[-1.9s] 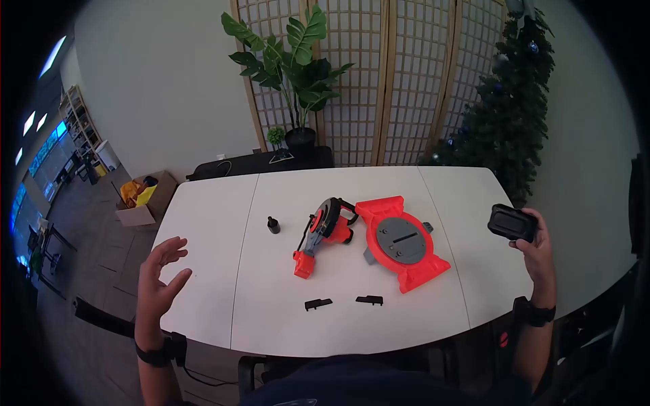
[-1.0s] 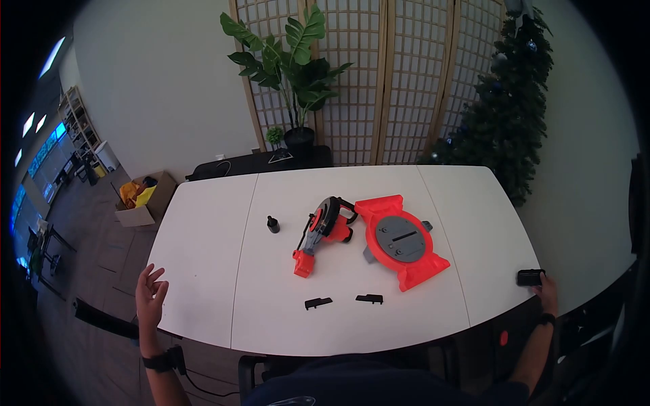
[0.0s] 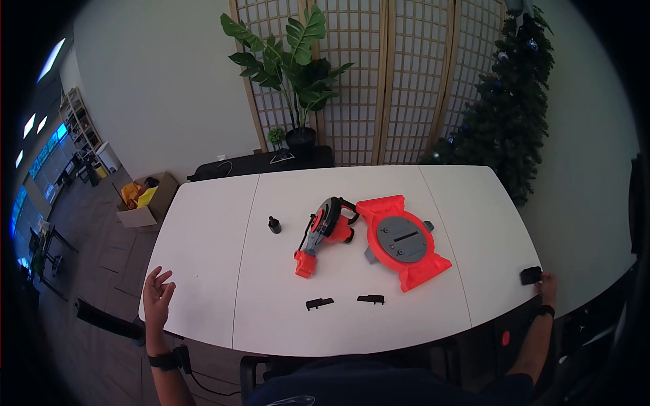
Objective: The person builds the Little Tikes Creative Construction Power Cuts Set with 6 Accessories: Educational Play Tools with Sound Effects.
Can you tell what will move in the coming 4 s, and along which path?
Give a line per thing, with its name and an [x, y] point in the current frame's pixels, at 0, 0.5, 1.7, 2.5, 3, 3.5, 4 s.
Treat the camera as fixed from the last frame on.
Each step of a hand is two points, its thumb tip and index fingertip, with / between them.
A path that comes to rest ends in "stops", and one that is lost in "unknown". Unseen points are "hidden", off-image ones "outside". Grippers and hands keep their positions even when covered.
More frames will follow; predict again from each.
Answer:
left hand: [171, 282]/[160, 265] [172, 281]/[161, 264] [291, 246]/[284, 220] [333, 237]/[316, 207] [331, 238]/[317, 208] [335, 229]/[316, 205] [334, 230]/[319, 202]
right hand: [543, 269]/[541, 271] [547, 262]/[551, 262] [415, 294]/[404, 245] [412, 293]/[396, 251] [412, 292]/[396, 249] [402, 294]/[396, 249] [400, 291]/[396, 249]

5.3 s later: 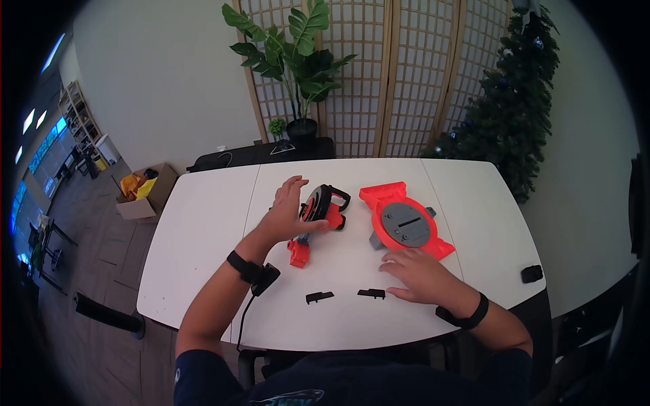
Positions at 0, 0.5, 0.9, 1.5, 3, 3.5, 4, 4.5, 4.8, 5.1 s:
small black plastic fence piece: [319, 296] [319, 296] [319, 296] [321, 297] [320, 300] [318, 299] [320, 278] [271, 228] [281, 232] [290, 231]
small black plastic fence piece: [372, 293] [365, 294] [365, 289] [366, 282] [443, 217] [440, 232] [440, 234] stops
left hand: [324, 223]/[304, 179] [323, 258]/[321, 228] [320, 271]/[319, 256] [312, 302]/[314, 289] [306, 302]/[308, 293] [307, 303]/[306, 294] [311, 282]/[308, 275] [267, 235]/[268, 242] [297, 247]/[278, 245] [306, 260]/[283, 242]
right hand: [390, 289]/[384, 267] [379, 312]/[368, 302] [378, 293]/[373, 290] [378, 285]/[372, 279] [442, 219]/[444, 210] [439, 234]/[444, 224] [410, 258]/[419, 230] [422, 267]/[415, 242] [421, 263]/[415, 243] [421, 255]/[418, 248]

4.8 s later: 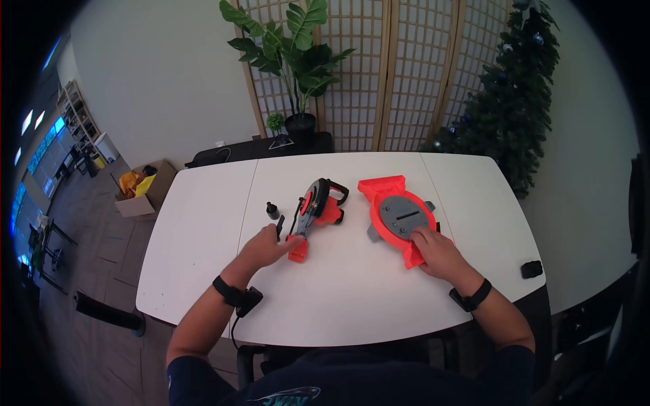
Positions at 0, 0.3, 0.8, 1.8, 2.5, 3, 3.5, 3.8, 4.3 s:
orange saw base with gray turntable: [403, 218] [401, 215] [399, 206] [375, 235] [359, 246] [357, 250] [357, 250] [357, 250] [353, 253]
small black plastic fence piece: [279, 225] [288, 224] [278, 214] [292, 218] [317, 238] [315, 240] [314, 240] [312, 238] [303, 225]
left hand: [295, 240]/[276, 238] [304, 253]/[281, 236] [296, 241]/[276, 223] [311, 241]/[292, 225] [325, 273]/[311, 229] [321, 275]/[309, 232] [319, 277]/[309, 232] [322, 267]/[308, 230] [298, 214]/[308, 232]
right hand: [420, 256]/[414, 236] [420, 248]/[417, 241] [424, 237]/[422, 231] [425, 208]/[415, 209] [386, 247]/[392, 234] [384, 259]/[397, 218] [384, 260]/[397, 220] [384, 260]/[396, 219] [380, 263]/[391, 222]

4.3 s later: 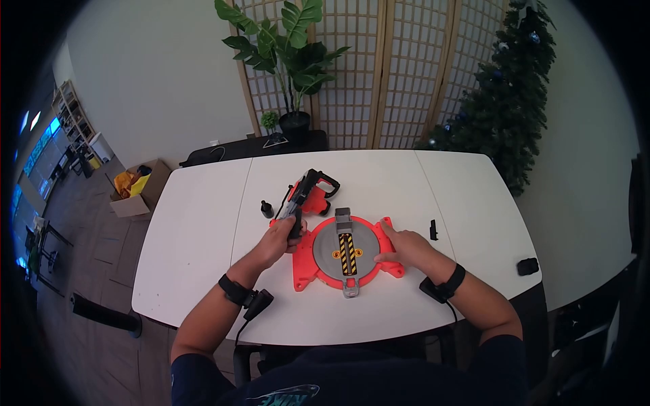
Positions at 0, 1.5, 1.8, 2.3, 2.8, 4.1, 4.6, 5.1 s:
small black plastic fence piece: [297, 223] [323, 256] [322, 256] [320, 249] stops
small black plastic fence piece: [434, 229] [425, 225] [421, 219] [390, 215] [387, 222] [377, 219] [373, 227] [372, 228]
left hand: [291, 213]/[301, 230] [315, 254]/[310, 247] [315, 253]/[309, 242] [320, 280]/[318, 228] [321, 273]/[316, 223] [317, 268]/[318, 220] stops
right hand: [374, 261]/[385, 220] [431, 232]/[434, 227] [428, 222]/[428, 217] [399, 215]/[395, 214] [394, 222]/[394, 221] [385, 220]/[386, 215] [385, 224]/[383, 221] [381, 223]/[382, 221]

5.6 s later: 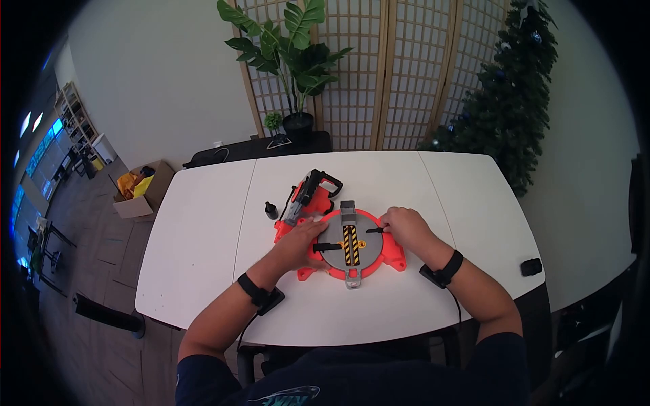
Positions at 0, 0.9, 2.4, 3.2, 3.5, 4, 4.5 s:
small black plastic fence piece: [326, 247] [328, 245] [322, 233] stops
left hand: [325, 268]/[326, 221] [323, 252]/[325, 234] [312, 230]/[314, 225] [312, 234]/[314, 229] stops

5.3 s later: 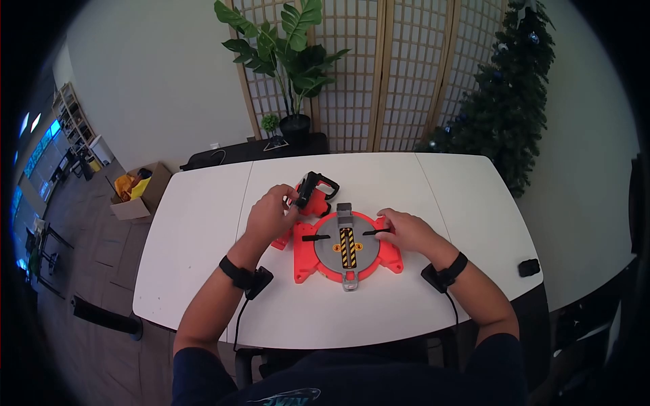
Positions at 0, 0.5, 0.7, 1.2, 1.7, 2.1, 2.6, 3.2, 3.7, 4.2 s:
toy miter saw arm with black blade guard and handle: [307, 199] [306, 200] [306, 199] [307, 197] [315, 187] [336, 197] [340, 201] [348, 204] [363, 206] [357, 210]
left hand: [298, 206]/[293, 195] [311, 198]/[294, 187] [312, 199]/[293, 191] [306, 195]/[295, 184] [307, 187]/[293, 177] [321, 204]/[316, 189] [318, 224]/[324, 201] [327, 231]/[311, 186] [314, 221]/[306, 205] [317, 219]/[308, 205]
right hand: [378, 237]/[381, 216] [374, 232]/[387, 213] [373, 231]/[387, 214] [376, 227]/[390, 214] [381, 210]/[390, 202] [389, 192]/[381, 198] [382, 194]/[371, 223] [397, 187]/[394, 216] [411, 183]/[407, 212] [407, 200]/[410, 220]

